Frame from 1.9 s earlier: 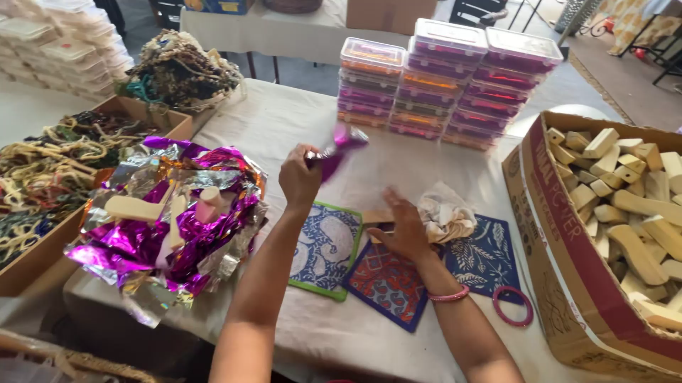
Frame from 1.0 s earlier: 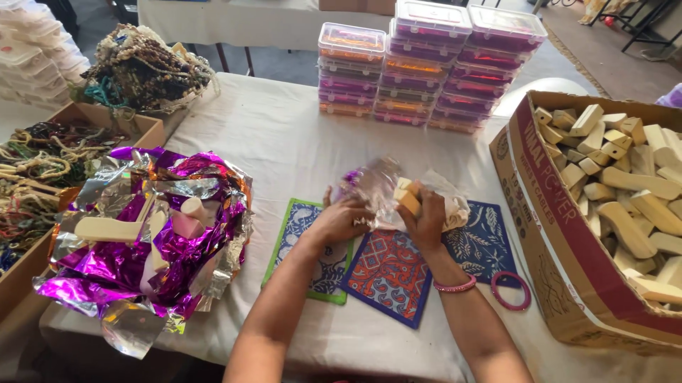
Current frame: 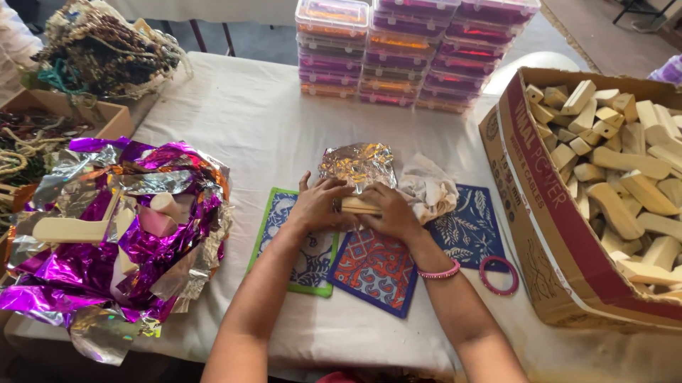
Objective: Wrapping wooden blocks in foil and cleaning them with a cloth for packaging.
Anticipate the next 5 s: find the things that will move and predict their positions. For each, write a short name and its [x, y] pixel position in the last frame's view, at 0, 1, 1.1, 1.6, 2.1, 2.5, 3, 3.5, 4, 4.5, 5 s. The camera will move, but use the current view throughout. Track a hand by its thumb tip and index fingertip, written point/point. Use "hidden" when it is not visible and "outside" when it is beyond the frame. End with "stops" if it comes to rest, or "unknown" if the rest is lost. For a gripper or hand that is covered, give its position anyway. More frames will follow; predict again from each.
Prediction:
crumpled off-white cloth: [428, 188] [428, 188] [428, 188] [428, 188] [428, 188] [435, 188] [454, 208] stops
left hand: [355, 226]/[352, 188] [351, 223]/[350, 202] [350, 221]/[348, 201] [351, 221]/[350, 202] [351, 218]/[351, 193] [353, 220]/[353, 191] [355, 212]/[351, 187] [354, 210]/[350, 191] [360, 211]/[351, 189] [356, 210]/[355, 191] [355, 238]/[356, 193]
right hand: [361, 218]/[361, 198] [369, 205]/[370, 192] [369, 208]/[370, 193] [369, 198]/[378, 195] [374, 199]/[373, 196] [381, 194]/[386, 196] [361, 226]/[367, 205] [372, 207]/[378, 195] [368, 230]/[375, 208] [363, 229]/[369, 212] [375, 202]/[378, 186]

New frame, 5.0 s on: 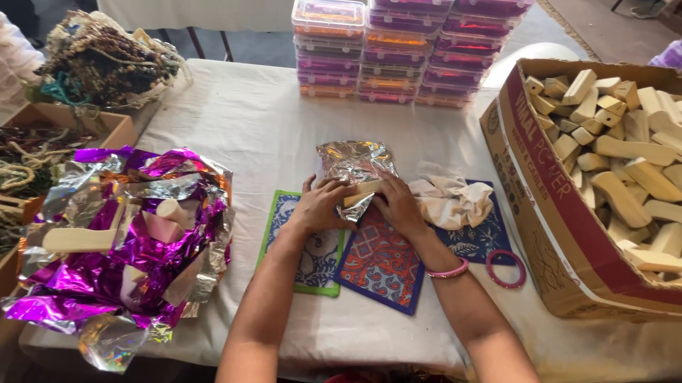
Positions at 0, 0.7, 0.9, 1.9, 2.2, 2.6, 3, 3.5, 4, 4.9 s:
purple and silver foil sheet: [357, 177] [363, 180] [361, 179] [359, 188] stops
left hand: [355, 236]/[354, 191] [354, 231]/[352, 193] [344, 207]/[346, 186] [346, 209]/[340, 198] [343, 202]/[338, 200] [344, 204]/[337, 201] [344, 204]/[339, 200] [344, 201]/[341, 194] [343, 201]/[337, 198] [360, 222]/[362, 213]
right hand: [374, 199]/[376, 183] [373, 195]/[383, 195] [371, 200]/[382, 193] [365, 214]/[372, 199] [366, 202]/[368, 196] [329, 297]/[337, 275] [365, 203]/[376, 186] [376, 199]/[384, 200] [358, 222]/[354, 206] [362, 223]/[360, 202]

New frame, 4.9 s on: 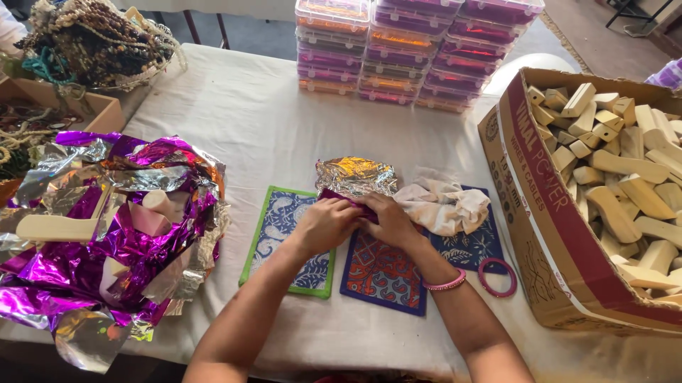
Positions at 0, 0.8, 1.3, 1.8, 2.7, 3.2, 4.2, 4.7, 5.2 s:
purple and silver foil sheet: [355, 187] [357, 191] [357, 203] [355, 207] [352, 199] [361, 200] [350, 201] [347, 197] [356, 200]
left hand: [358, 221]/[359, 212] [355, 219]/[358, 201] [348, 231]/[353, 208] [345, 230]/[349, 209] [354, 217]/[348, 198] [353, 212]/[347, 206] [341, 199]/[335, 194] [332, 194]/[329, 192] [351, 213]/[351, 195]
right hand: [359, 222]/[357, 201] [365, 211]/[376, 186] [367, 234]/[365, 213] [359, 234]/[364, 202] [358, 219]/[353, 199] [376, 186]/[379, 187] [375, 205]/[368, 199] [374, 204]/[361, 192] [368, 208]/[363, 198]

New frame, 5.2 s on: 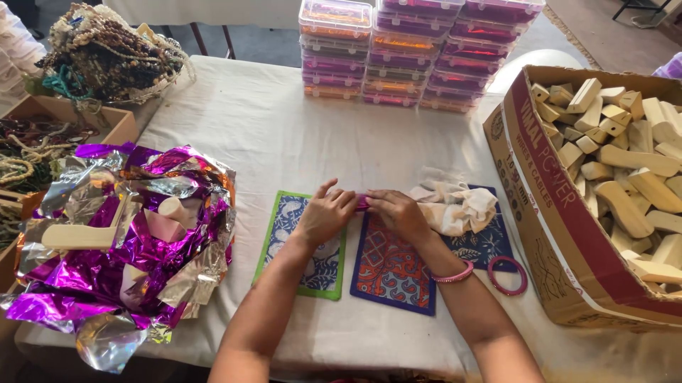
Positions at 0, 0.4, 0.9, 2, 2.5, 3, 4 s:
purple and silver foil sheet: [360, 202] [363, 199] [362, 200] [360, 204] [361, 196] [360, 196] [356, 178]
left hand: [356, 215]/[355, 197] [343, 202]/[349, 194] [343, 204]/[350, 192] [361, 214]/[358, 193] [355, 204]/[360, 187] [353, 203]/[356, 190] [330, 219]/[324, 213]
right hand: [372, 210]/[367, 200] [398, 186]/[409, 174] [376, 213]/[374, 195] [367, 210]/[367, 198] [372, 207]/[368, 191] [373, 206]/[364, 188] [368, 181]/[361, 177]

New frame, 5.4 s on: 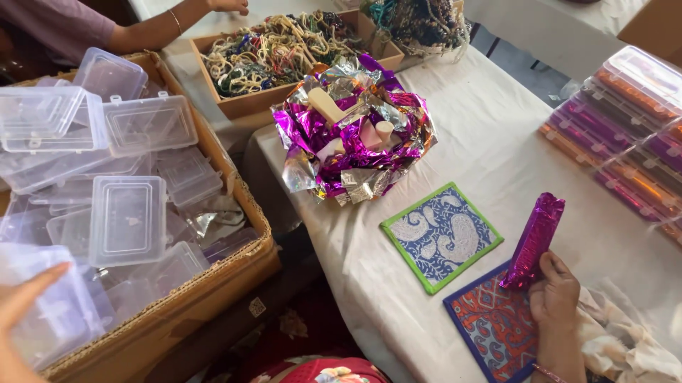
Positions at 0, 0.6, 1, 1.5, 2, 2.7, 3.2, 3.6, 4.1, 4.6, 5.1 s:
purple and silver foil sheet: [533, 242] [529, 242] [584, 262] [576, 265] [499, 228] [493, 253] [494, 253] [496, 254] [491, 250] stops
clear hinged plastic box: [43, 303] [382, 179] [517, 256] [511, 216] [516, 236] stops
left hand: [62, 265]/[36, 259] [411, 227]/[436, 129] [569, 268]/[604, 234] [499, 239]/[524, 200] [501, 252]/[504, 175] [503, 248]/[498, 236] [502, 247]/[494, 234] [500, 241]/[512, 226] [472, 227]/[508, 218] [463, 222]/[467, 223] [473, 213]/[476, 214]
right hand: [545, 255]/[544, 247] [543, 257]/[543, 246] [601, 280]/[599, 273] [589, 277]/[591, 270] [526, 249]/[531, 236] [509, 253]/[507, 242] [507, 254]/[519, 260] [510, 256]/[527, 252] [511, 269]/[530, 253] [528, 277]/[529, 270] [531, 270]/[528, 266]

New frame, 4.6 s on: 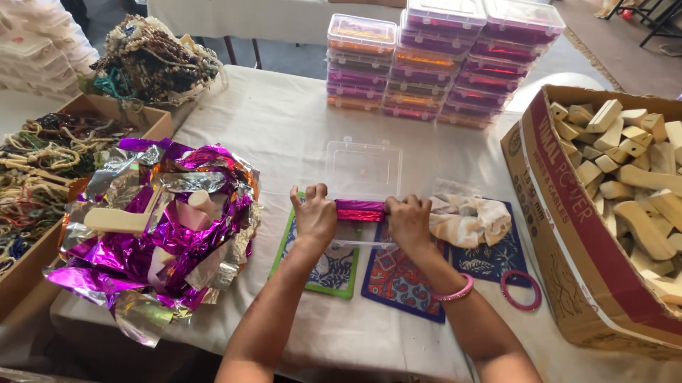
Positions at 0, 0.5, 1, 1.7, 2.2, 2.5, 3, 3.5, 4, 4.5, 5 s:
purple and silver foil sheet: [359, 211] [359, 211] [382, 156] stops
clear hinged plastic box: [362, 198] [362, 198] [374, 183] [383, 143] stops
pale wooden block: hidden hidden hidden hidden hidden [648, 198] outside outside outside outside [622, 143]
left hand: [325, 213]/[329, 212] [326, 201]/[329, 199] [333, 194]/[318, 185] [333, 200]/[329, 198] [333, 203]/[328, 199] [334, 206]/[328, 201] [337, 206]/[332, 201] [339, 208]/[334, 204] stops
right hand: [394, 215]/[390, 210] [391, 210]/[387, 209] [374, 229]/[368, 225] [489, 144]/[521, 135] [669, 227]/outside [649, 215]/[670, 205] outside outside outside outside/[681, 179] [620, 160]/[618, 160]

